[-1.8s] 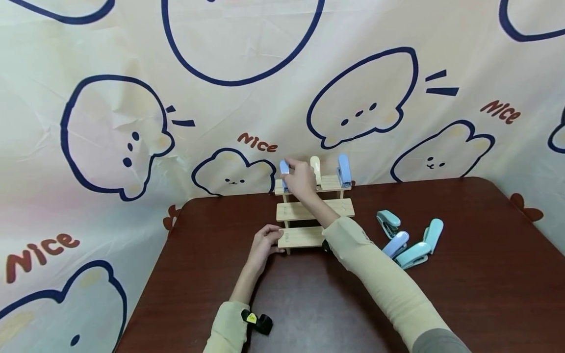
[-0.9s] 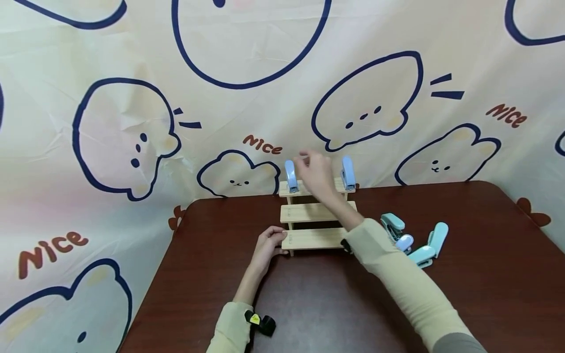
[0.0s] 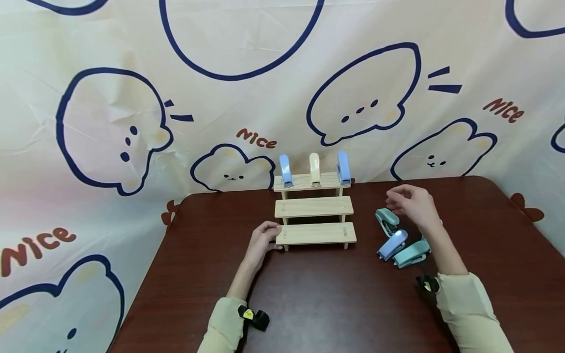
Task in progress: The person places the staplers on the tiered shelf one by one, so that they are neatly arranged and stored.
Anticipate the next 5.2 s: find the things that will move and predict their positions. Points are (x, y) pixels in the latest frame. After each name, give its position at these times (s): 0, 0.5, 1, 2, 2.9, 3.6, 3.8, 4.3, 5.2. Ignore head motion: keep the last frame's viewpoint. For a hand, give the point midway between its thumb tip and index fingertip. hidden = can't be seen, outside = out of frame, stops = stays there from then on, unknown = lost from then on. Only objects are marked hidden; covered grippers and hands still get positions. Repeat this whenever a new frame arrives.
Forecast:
right hand: (382, 191) (382, 204) (381, 206) (376, 210) (377, 211) (376, 212) (376, 212) (377, 211) (381, 201)

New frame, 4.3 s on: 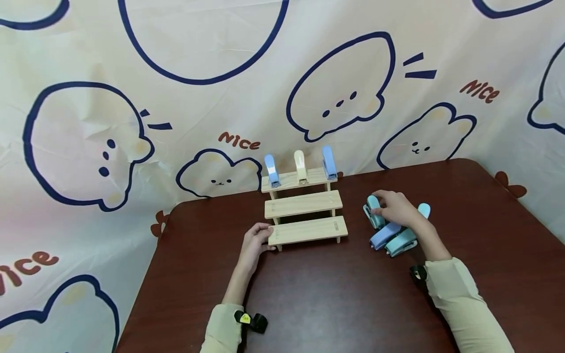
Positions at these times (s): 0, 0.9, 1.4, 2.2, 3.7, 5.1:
mint green stapler: (373, 211) (371, 203) (366, 195) (347, 194) (338, 192) (338, 192)
right hand: (366, 203) (369, 193) (365, 184) (344, 182) (334, 186) (337, 184)

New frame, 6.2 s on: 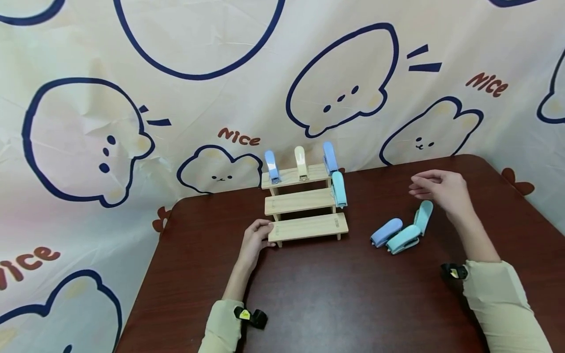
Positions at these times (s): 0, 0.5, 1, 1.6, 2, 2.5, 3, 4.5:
mint green stapler: (423, 216) (423, 216) (423, 217) (420, 212) (419, 212) (417, 206) (414, 208) (408, 203)
right hand: (408, 177) (427, 185) (418, 200) (411, 198) (410, 205) (410, 201) (410, 198) (412, 195)

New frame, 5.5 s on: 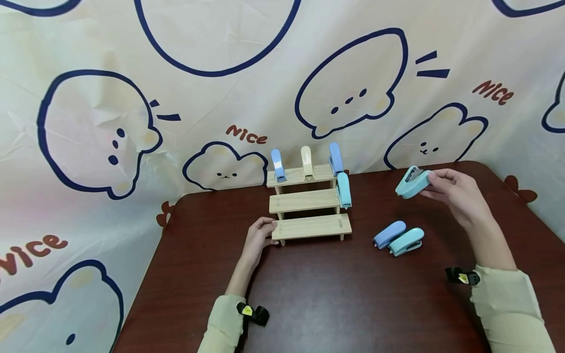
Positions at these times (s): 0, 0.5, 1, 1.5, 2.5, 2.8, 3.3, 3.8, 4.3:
mint green stapler: (412, 183) (409, 176) (390, 167) (364, 172) (318, 191) (315, 195) (312, 197) stops
right hand: (421, 175) (419, 165) (398, 158) (372, 157) (318, 176) (313, 181) (310, 182) (305, 180) (301, 189)

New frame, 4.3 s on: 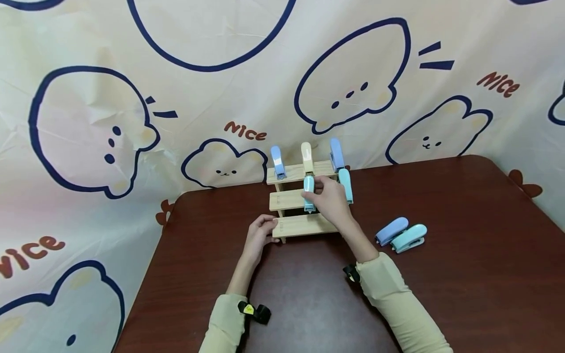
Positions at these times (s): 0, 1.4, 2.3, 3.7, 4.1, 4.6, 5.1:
blue stapler: (392, 230) (392, 230) (392, 230) (392, 227) (387, 222) (382, 218) (386, 212)
right hand: (301, 186) (316, 175) (377, 186) (389, 214) (381, 211) (374, 209) (378, 205)

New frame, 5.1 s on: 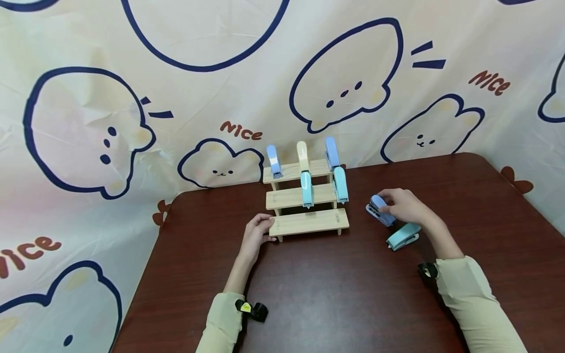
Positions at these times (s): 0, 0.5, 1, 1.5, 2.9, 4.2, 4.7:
blue stapler: (380, 210) (378, 210) (377, 211) (375, 212) (374, 206) (380, 179) (382, 170)
right hand: (373, 203) (375, 204) (370, 201) (368, 203) (371, 200) (379, 173) (382, 162)

